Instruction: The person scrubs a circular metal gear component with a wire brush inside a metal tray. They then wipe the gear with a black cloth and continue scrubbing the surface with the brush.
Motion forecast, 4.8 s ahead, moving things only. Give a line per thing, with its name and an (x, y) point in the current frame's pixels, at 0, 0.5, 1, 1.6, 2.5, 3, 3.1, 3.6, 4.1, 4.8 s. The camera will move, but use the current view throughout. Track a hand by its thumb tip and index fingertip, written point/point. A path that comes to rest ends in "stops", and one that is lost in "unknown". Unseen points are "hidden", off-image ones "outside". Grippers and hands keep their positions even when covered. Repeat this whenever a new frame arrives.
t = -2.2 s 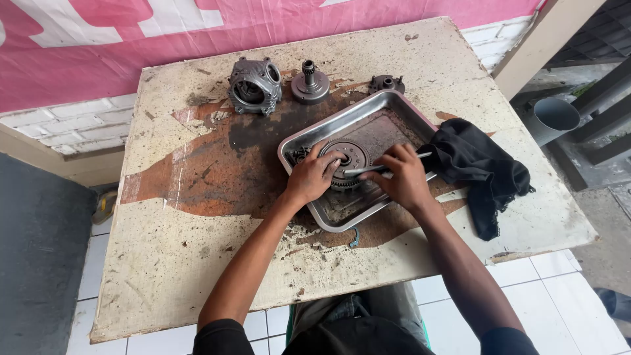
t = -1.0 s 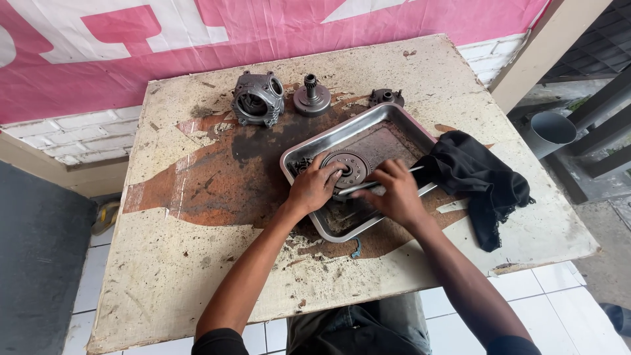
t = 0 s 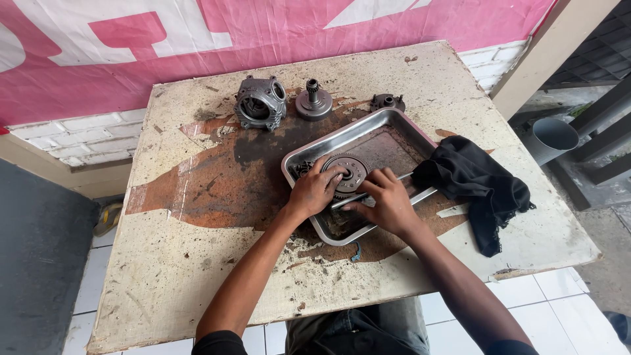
slim grey-handled wire brush: (371, 192) (384, 181) (385, 178) (385, 175) (386, 172) (384, 175) (369, 186) (370, 187) (376, 184) (380, 179)
right hand: (343, 207)/(359, 194) (358, 191)/(374, 181) (372, 182)/(370, 173) (368, 183)/(367, 165) (353, 189)/(365, 175) (352, 196)/(362, 183) (338, 212)/(346, 195) (340, 211)/(351, 196) (343, 208)/(353, 192) (348, 199)/(361, 184)

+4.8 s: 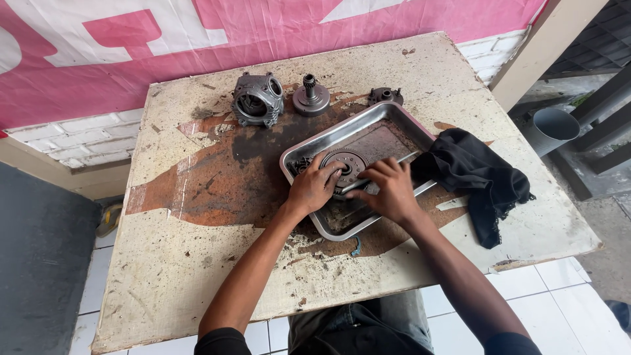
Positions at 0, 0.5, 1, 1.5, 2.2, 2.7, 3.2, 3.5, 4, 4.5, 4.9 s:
slim grey-handled wire brush: (379, 175) (385, 169) (385, 171) (380, 175) (370, 184) (381, 176) stops
right hand: (347, 195)/(360, 179) (354, 191)/(366, 174) (353, 192)/(366, 176) (348, 197)/(360, 182) (341, 208)/(352, 194) (351, 194)/(361, 181) (352, 191)/(365, 179) (353, 191)/(364, 177) (354, 188)/(367, 175) (348, 196)/(359, 180) (352, 192)/(364, 177)

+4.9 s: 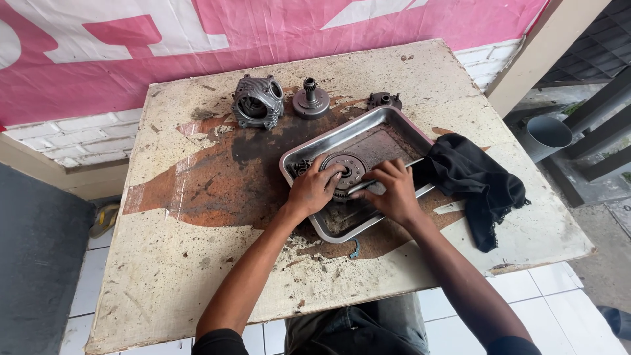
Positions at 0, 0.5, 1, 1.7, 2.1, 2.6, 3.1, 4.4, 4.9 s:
right hand: (352, 196)/(363, 181) (346, 202)/(358, 185) (346, 203)/(355, 190) (353, 201)/(362, 189) (358, 191)/(368, 181) (361, 189)/(371, 179) stops

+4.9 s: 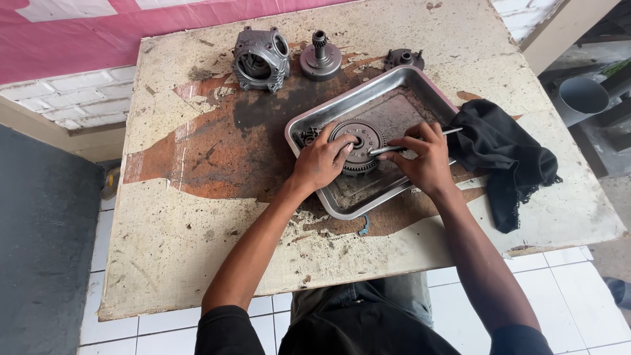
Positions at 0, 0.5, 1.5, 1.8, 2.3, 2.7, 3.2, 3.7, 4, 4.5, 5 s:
slim grey-handled wire brush: (413, 143) (397, 150) (388, 138) (401, 136) (405, 134) (406, 131) (405, 139) (407, 138) (396, 148) (403, 142) (400, 143)
right hand: (381, 156)/(390, 145) (363, 168)/(377, 150) (359, 168)/(370, 151) (372, 161)/(384, 145) (375, 160)/(389, 142) (375, 159)/(390, 141) (374, 166)/(388, 147) (374, 164)/(389, 146) (366, 177)/(379, 157) (371, 167)/(383, 151) (369, 170)/(380, 154)

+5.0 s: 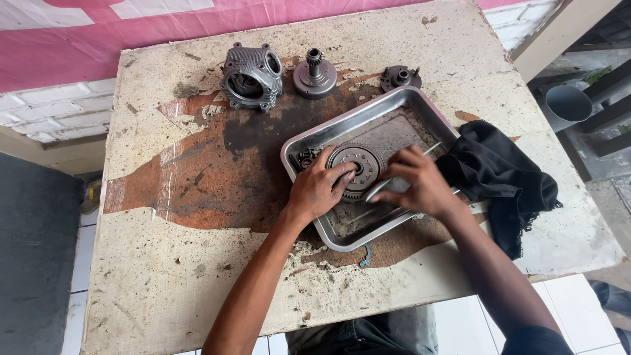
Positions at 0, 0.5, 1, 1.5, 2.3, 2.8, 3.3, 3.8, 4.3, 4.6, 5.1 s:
slim grey-handled wire brush: (400, 172) (404, 169) (397, 174) (400, 170) (380, 186) (382, 184) (379, 187) (379, 188) (375, 190) (401, 168) (400, 170)
right hand: (370, 199)/(380, 182) (373, 195)/(385, 178) (369, 200)/(378, 183) (370, 194)/(381, 178) (351, 215)/(363, 196) (353, 212)/(365, 194) (350, 214)/(362, 196) (349, 214)/(362, 198) (346, 218)/(357, 200) (370, 193)/(383, 176) (367, 195)/(380, 179)

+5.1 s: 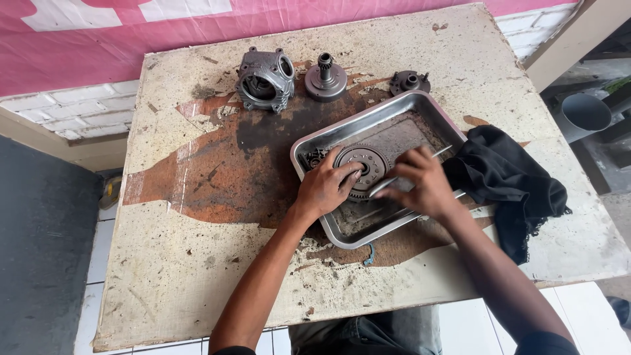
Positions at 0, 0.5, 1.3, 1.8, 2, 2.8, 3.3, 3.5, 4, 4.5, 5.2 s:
slim grey-handled wire brush: (408, 172) (413, 166) (394, 182) (391, 184) (417, 166) (381, 190) (385, 188) (410, 170) (420, 165) (418, 165) (383, 186)
right hand: (375, 194)/(388, 179) (381, 190)/(395, 175) (366, 209)/(375, 192) (363, 212)/(376, 193) (385, 190)/(401, 174) (353, 217)/(368, 199) (356, 216)/(370, 198) (379, 196)/(394, 179) (389, 188)/(405, 172) (387, 188)/(401, 172) (353, 213)/(369, 195)

